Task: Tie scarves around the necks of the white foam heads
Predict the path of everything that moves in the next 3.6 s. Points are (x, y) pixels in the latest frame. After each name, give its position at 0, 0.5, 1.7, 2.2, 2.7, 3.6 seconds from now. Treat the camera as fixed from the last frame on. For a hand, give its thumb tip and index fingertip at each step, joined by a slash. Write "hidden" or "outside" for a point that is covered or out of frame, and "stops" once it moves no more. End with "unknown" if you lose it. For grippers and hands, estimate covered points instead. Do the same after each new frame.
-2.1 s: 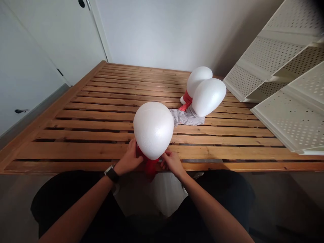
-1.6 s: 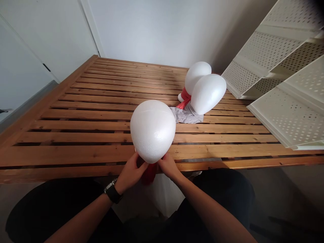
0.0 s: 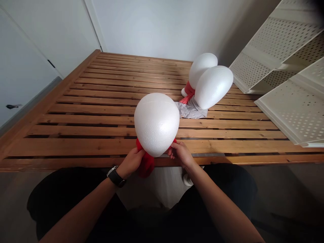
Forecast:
bright red scarf: (146, 163) (149, 157) (152, 154) (153, 157) (155, 158) (160, 158)
left hand: (148, 148)/(147, 156) (150, 147)/(152, 154) (148, 160)/(151, 161) (150, 159)/(153, 163) unknown
right hand: (169, 144)/(170, 151) (175, 139)/(175, 147) (174, 147)/(175, 153) (165, 156)/(162, 165) unknown

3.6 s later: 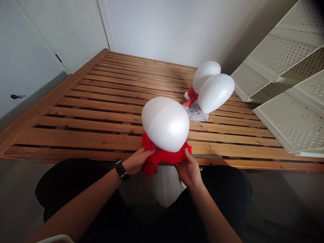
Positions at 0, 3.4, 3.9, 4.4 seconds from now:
white foam head: (166, 124) (116, 59) (119, 68) (117, 70)
bright red scarf: (161, 157) (166, 118) stops
left hand: (157, 149)/(160, 151) (127, 86)/(117, 77) (126, 89)/(118, 84) unknown
right hand: (184, 147)/(180, 147) (171, 164)/(167, 146) (172, 165)/(168, 145) (187, 150)/(184, 136)

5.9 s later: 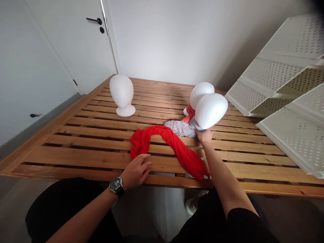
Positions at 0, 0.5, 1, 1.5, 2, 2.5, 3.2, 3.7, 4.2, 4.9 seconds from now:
white foam head: (210, 111) (214, 112) outside (294, 128) (163, 153) (160, 157) stops
gray scarf: (183, 128) (191, 132) (237, 143) (207, 204) (162, 194) (160, 190) (162, 195) (157, 194) (156, 196) (160, 196)
left hand: (148, 169)/(153, 163) (148, 169)/(152, 169) (149, 174)/(153, 172) (141, 171)/(146, 166) (152, 178)/(155, 175) (159, 180)/(160, 175) unknown
right hand: (194, 129)/(202, 128) (207, 131)/(207, 132) (269, 113)/(275, 101) (208, 161)/(213, 152) (161, 172)/(161, 170) (159, 180)/(160, 168) (161, 169)/(163, 174) (156, 171)/(157, 176) (152, 177)/(152, 181) (167, 168)/(168, 173)

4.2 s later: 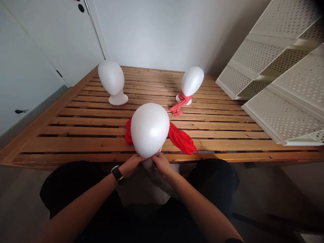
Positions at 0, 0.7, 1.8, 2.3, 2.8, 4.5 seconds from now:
gray scarf: (151, 168) (154, 167) (140, 165) (142, 171) (142, 168) (170, 163)
left hand: (150, 155)/(152, 157) (143, 148)/(143, 149) (147, 157)/(148, 156) (144, 163)/(147, 162) (149, 159)/(152, 158) (131, 141)/(129, 144)
right hand: (147, 153)/(147, 157) (160, 146)/(161, 150) (145, 160)/(148, 164) (155, 157)/(158, 159) (154, 161)/(154, 167) (184, 143)/(185, 145)

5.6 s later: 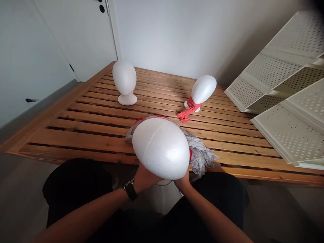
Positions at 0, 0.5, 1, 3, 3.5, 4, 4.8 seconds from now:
white foam head: (160, 148) (130, 116) (104, 89) (121, 93) stops
white foam head: (203, 90) (203, 90) (203, 90) (225, 85) (163, 130) (175, 135) (175, 135)
coral pink scarf: (190, 108) (190, 108) (190, 108) (204, 113) (164, 163) (162, 176) (160, 172)

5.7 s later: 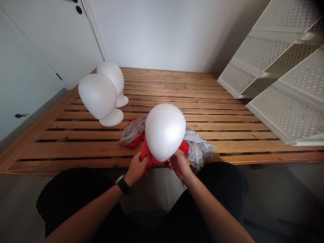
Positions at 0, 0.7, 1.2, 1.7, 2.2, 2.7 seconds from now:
coral pink scarf: (150, 158) (156, 158) (154, 160) (138, 121) stops
left hand: (151, 155)/(150, 156) (147, 151)/(147, 153) (137, 146)/(138, 145) (131, 126)/(131, 122) (154, 154)/(150, 139) unknown
right hand: (170, 151)/(170, 157) (172, 155)/(174, 160) (180, 148)/(180, 149) (189, 123)/(190, 125) (174, 146)/(170, 139) (161, 157)/(156, 146)

